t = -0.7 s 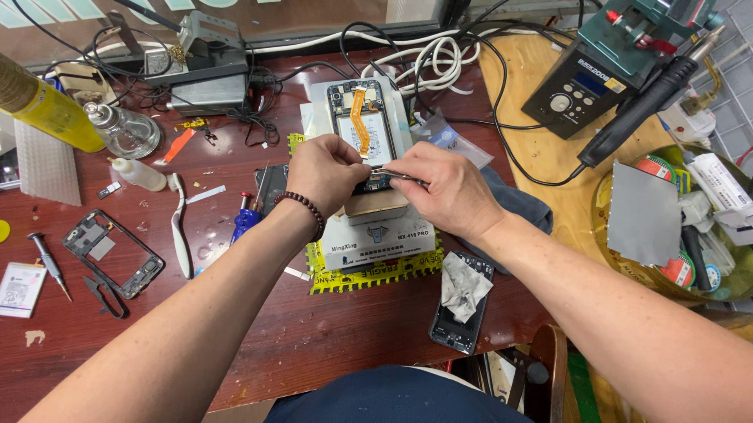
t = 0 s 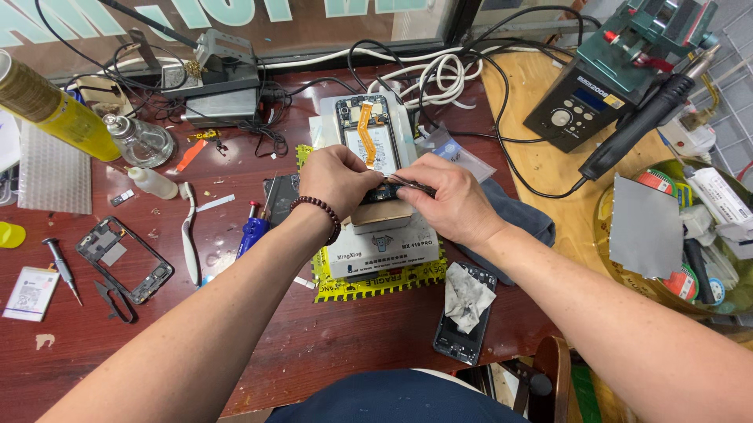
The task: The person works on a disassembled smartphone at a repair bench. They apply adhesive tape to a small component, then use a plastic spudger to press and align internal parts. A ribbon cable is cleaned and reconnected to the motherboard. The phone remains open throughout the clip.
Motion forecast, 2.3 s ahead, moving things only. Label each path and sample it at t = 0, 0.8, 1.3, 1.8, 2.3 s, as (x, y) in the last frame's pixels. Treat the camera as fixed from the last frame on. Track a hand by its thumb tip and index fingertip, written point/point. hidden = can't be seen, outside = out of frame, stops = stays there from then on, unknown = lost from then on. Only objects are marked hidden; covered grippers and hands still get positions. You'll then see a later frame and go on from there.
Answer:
metal tweezers: (411, 184) (419, 169) (424, 160) (418, 167) (417, 161)
right hand: (401, 193)/(396, 177) (404, 198)/(396, 184) (405, 175)/(407, 174) (390, 181)/(404, 176) (395, 182)/(405, 175)

